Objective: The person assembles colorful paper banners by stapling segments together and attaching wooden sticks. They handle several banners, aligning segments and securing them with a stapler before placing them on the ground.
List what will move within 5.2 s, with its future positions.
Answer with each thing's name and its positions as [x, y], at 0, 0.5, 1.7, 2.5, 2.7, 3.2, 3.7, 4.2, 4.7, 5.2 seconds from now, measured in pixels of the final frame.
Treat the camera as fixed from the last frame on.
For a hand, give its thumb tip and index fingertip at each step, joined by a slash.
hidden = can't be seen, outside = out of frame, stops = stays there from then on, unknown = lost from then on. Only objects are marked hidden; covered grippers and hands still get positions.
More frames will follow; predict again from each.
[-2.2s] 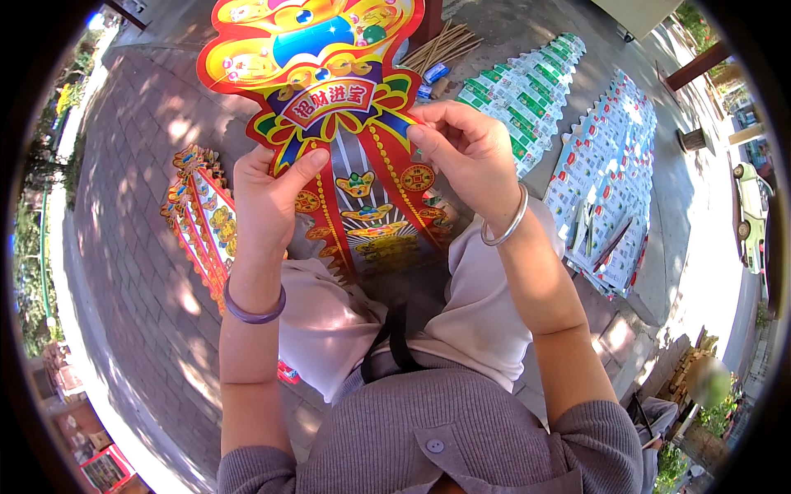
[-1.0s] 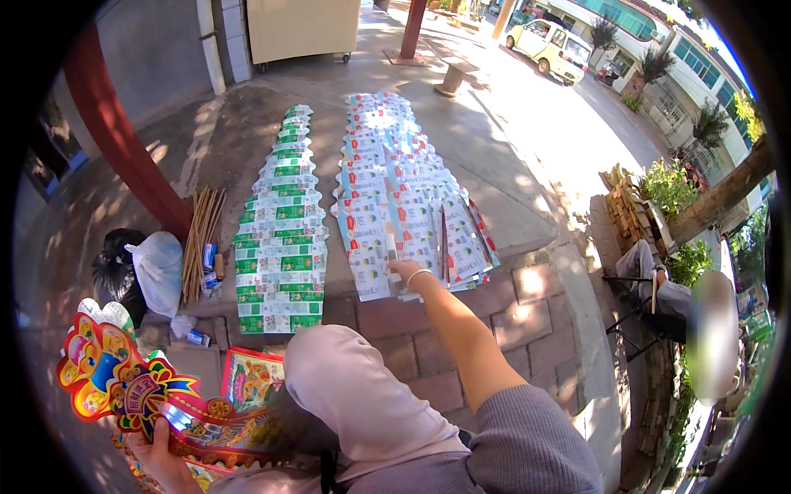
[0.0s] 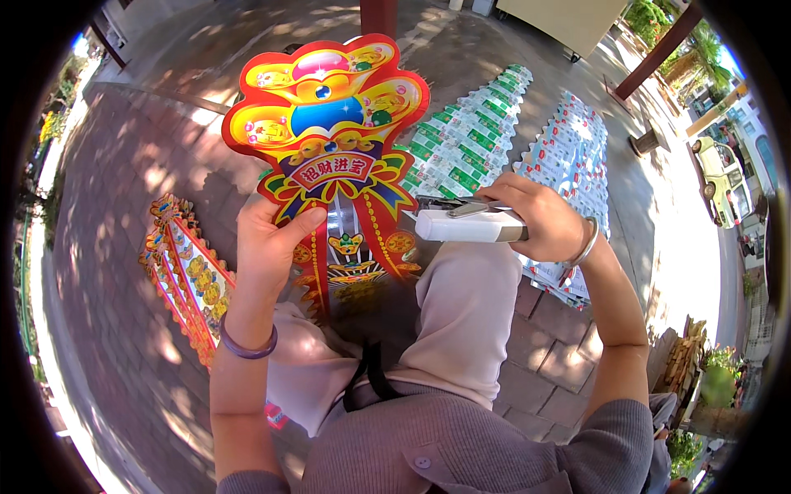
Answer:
red and gold paper banner: [350, 247] [355, 249] [341, 223] [324, 223] [326, 223] [329, 223] [310, 157] outside outside outside
white plier stapler: [470, 222] [447, 228] [439, 169] [435, 198] [431, 199] [429, 196] [458, 56] hidden hidden hidden
left hand: [322, 212]/[320, 188] [331, 214]/[331, 193] [315, 199]/[316, 187] [295, 201]/[291, 181] [296, 202]/[293, 184] [302, 199]/[296, 176] [258, 163]/[241, 113] [232, 192]/[230, 167] [230, 210]/[228, 183] [233, 219]/[231, 206]
right hand: [509, 239]/[485, 195] [493, 245]/[468, 201] [488, 182]/[469, 142] [487, 197]/[461, 162] [483, 199]/[457, 165] [488, 195]/[463, 167] [518, 80]/[503, 41] unknown

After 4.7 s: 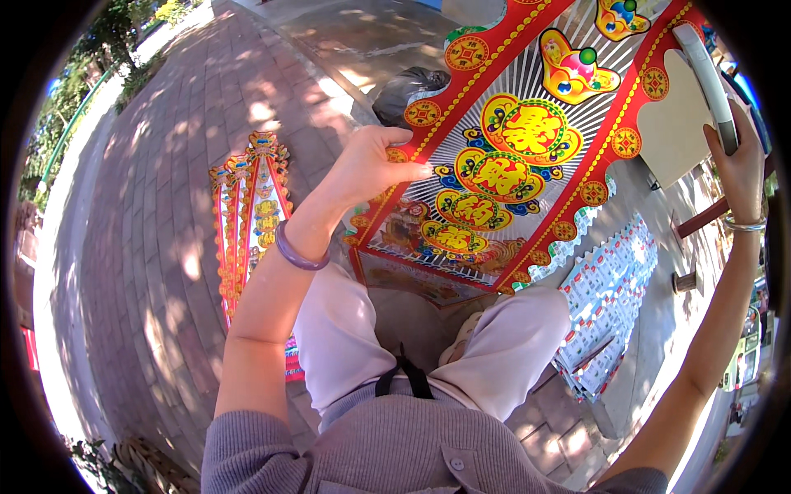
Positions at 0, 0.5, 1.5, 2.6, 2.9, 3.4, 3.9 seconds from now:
red and gold paper banner: [571, 77] [565, 79] [448, 19] [468, 38] [478, 42] [481, 41] [494, 56]
white plier stapler: [706, 84] [702, 81] [580, 228] [575, 256] [567, 256] stops
left hand: [426, 172]/[426, 154] [425, 180]/[423, 171] [372, 136]/[378, 113] [374, 140]/[381, 122] [383, 144]/[384, 125] [384, 154]/[387, 132] [387, 161]/[397, 134]
right hand: [711, 122]/[722, 94] [708, 120]/[719, 90] [602, 241]/[598, 206] [605, 267]/[605, 229] [593, 280]/[593, 237] [594, 275]/[597, 237] [588, 270]/[593, 238]

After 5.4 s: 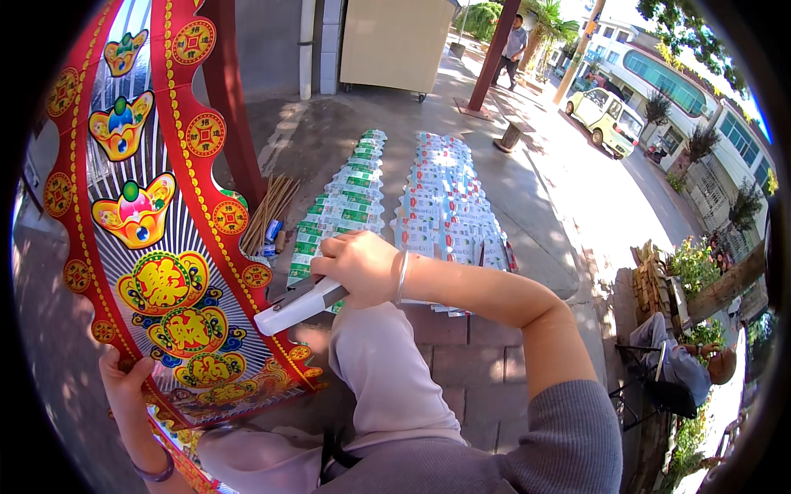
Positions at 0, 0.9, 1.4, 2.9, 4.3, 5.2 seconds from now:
red and gold paper banner: [136, 220] [175, 229] [207, 298] [171, 326] [156, 310] [172, 316]
white plier stapler: [300, 305] [304, 267] [324, 229] [327, 233] [337, 325] [330, 329]
left hand: [146, 360]/[128, 339] [166, 397]/[153, 376] [170, 380]/[164, 351] [108, 374]/[93, 337] [87, 357]/[76, 326] [92, 352]/[83, 322]
right hand: [347, 296]/[321, 276] [349, 252]/[320, 235] [358, 225]/[334, 207] [362, 247]/[329, 222] [374, 302]/[342, 285] [371, 311]/[336, 295]

